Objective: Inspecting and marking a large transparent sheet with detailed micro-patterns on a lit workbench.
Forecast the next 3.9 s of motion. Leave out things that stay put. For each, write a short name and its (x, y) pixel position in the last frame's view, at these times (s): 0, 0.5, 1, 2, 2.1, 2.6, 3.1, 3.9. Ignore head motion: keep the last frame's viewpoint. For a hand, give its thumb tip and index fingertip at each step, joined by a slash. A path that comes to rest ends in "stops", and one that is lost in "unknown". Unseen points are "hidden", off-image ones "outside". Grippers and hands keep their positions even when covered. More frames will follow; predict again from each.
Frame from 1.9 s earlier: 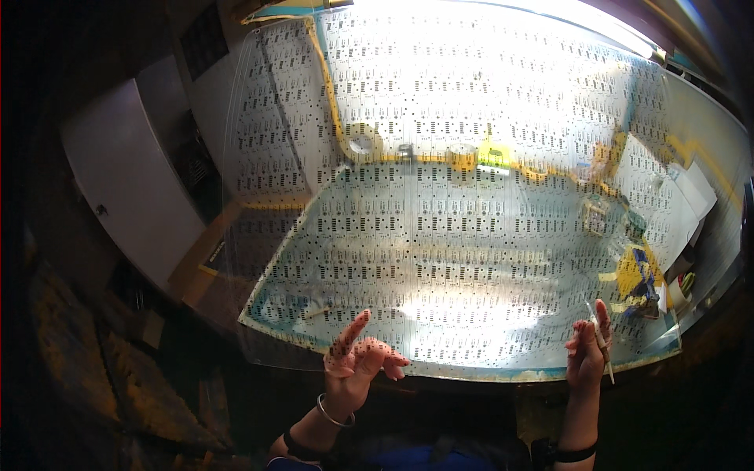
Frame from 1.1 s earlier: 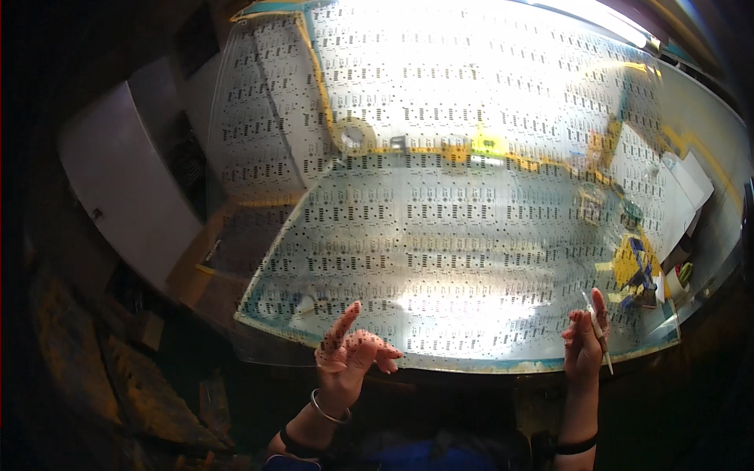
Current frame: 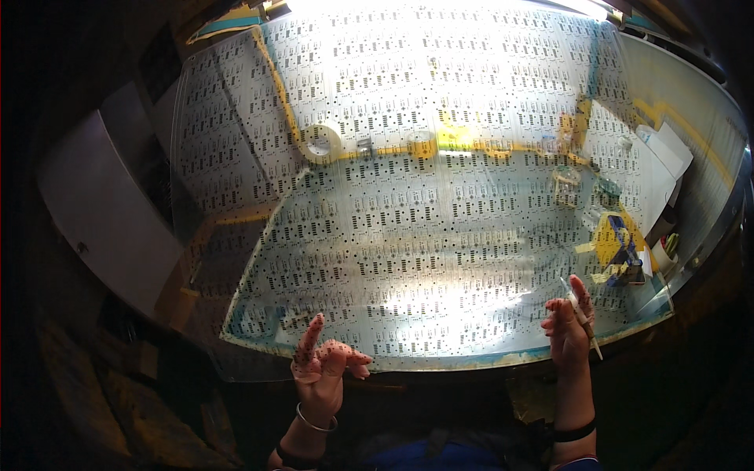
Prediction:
large transparent patterned film sheet: (412, 183) (409, 184) (401, 183) (407, 246) (397, 255) (387, 261) (391, 264) (395, 258)
left hand: (335, 356)/(314, 312) (336, 357)/(318, 313) (340, 362)/(316, 312) (263, 355)/(253, 328) (259, 358)/(250, 332) (268, 366)/(265, 342) (269, 369)/(263, 342) (251, 359)/(245, 329)
right hand: (570, 301)/(569, 276) (568, 301)/(570, 276) (571, 300)/(572, 275) (566, 284)/(564, 265) (564, 284)/(561, 264) (571, 282)/(569, 262) (575, 284)/(573, 262) (578, 286)/(579, 264)

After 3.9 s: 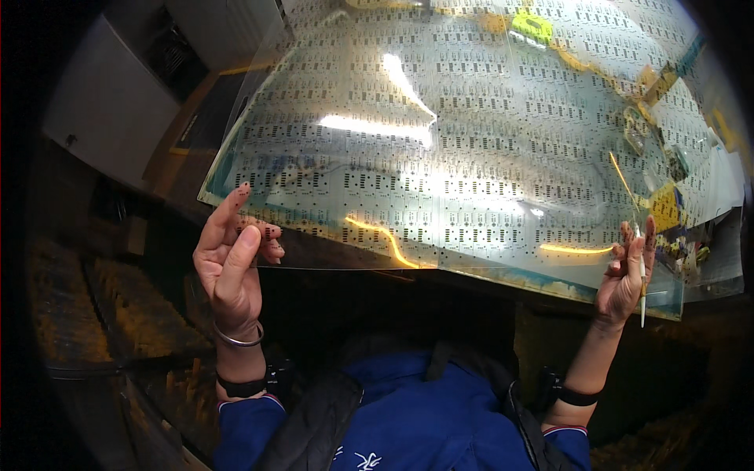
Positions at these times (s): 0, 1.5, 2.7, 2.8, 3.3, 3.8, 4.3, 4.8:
large transparent patterned film sheet: (465, 112) (410, 119) (477, 156) (482, 157) (492, 158) (531, 179) stops
white pen-style craft knife: (642, 276) (645, 275) (639, 273) (639, 273) (641, 272) (640, 271) (640, 270) (630, 253)
left hand: (247, 229)/(243, 183) (235, 202)/(245, 177) (398, 239)/(400, 234) (399, 242)/(402, 246) (419, 269)/(406, 295) (383, 233)/(384, 207) (379, 190)/(374, 142) (378, 186)/(375, 140)
right hand: (643, 241)/(649, 217) (649, 242)/(653, 217) (635, 244)/(640, 217) (635, 245)/(640, 218) (636, 245)/(639, 218) (633, 241)/(635, 213) (632, 235)/(634, 210) (621, 230)/(620, 205)

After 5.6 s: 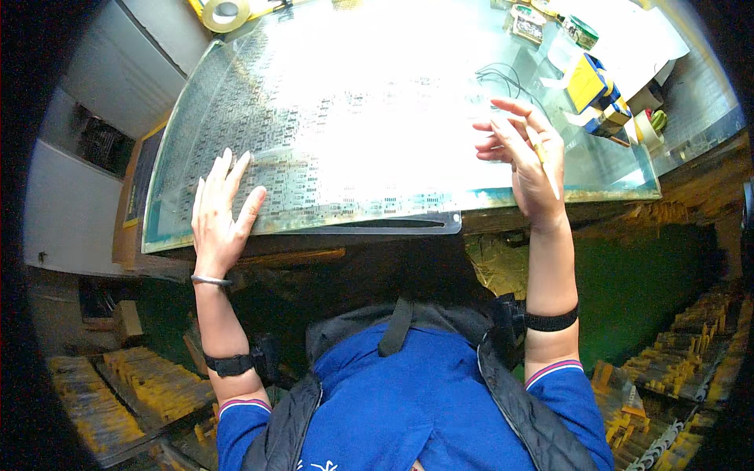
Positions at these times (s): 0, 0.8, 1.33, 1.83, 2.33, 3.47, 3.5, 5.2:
large transparent patterned film sheet: (336, 100) (323, 119) (202, 60) (309, 101) (301, 107) stops
white pen-style craft knife: (538, 151) (525, 155) (517, 157) (507, 156) (485, 148) (482, 162) stops
left hand: (261, 193)/(245, 155) (374, 251)/(380, 196) (146, 244)/(139, 213) (365, 215)/(358, 164) (351, 193)/(354, 165) unknown
right hand: (496, 119)/(490, 101) (478, 127)/(482, 105) (474, 133)/(475, 114) (498, 120)/(462, 111) (424, 154)/(431, 163) (421, 164)/(427, 170) stops

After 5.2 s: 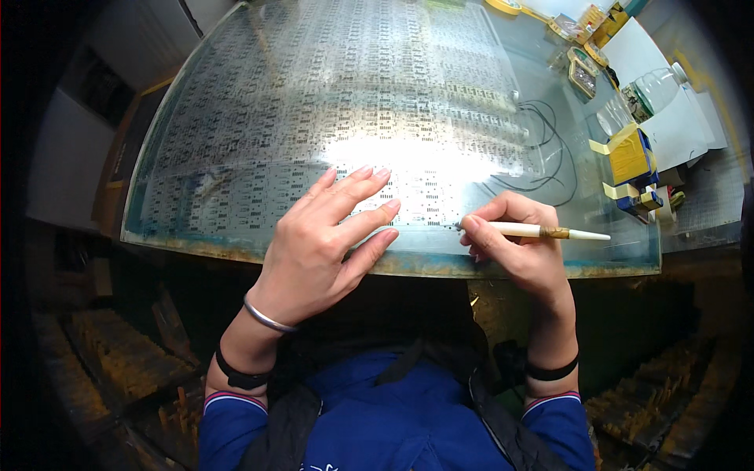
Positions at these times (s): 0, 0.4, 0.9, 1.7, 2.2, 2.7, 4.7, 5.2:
white pen-style craft knife: (534, 231) (535, 223) (536, 226) (538, 225) (554, 257) (511, 217) (544, 231) (527, 235)
left hand: (386, 233)/(393, 207) (387, 231)/(395, 203) (387, 231)/(395, 203) (386, 231)/(394, 203) (383, 227)/(395, 202) (386, 232)/(394, 201) (370, 216)/(387, 188) (370, 216)/(387, 188)
right hand: (466, 222)/(470, 228) (470, 212)/(472, 220) (470, 225)/(473, 230) (475, 218)/(475, 224) (518, 223)/(485, 244) (454, 199)/(443, 195) (511, 191)/(479, 216) (472, 218)/(465, 214)

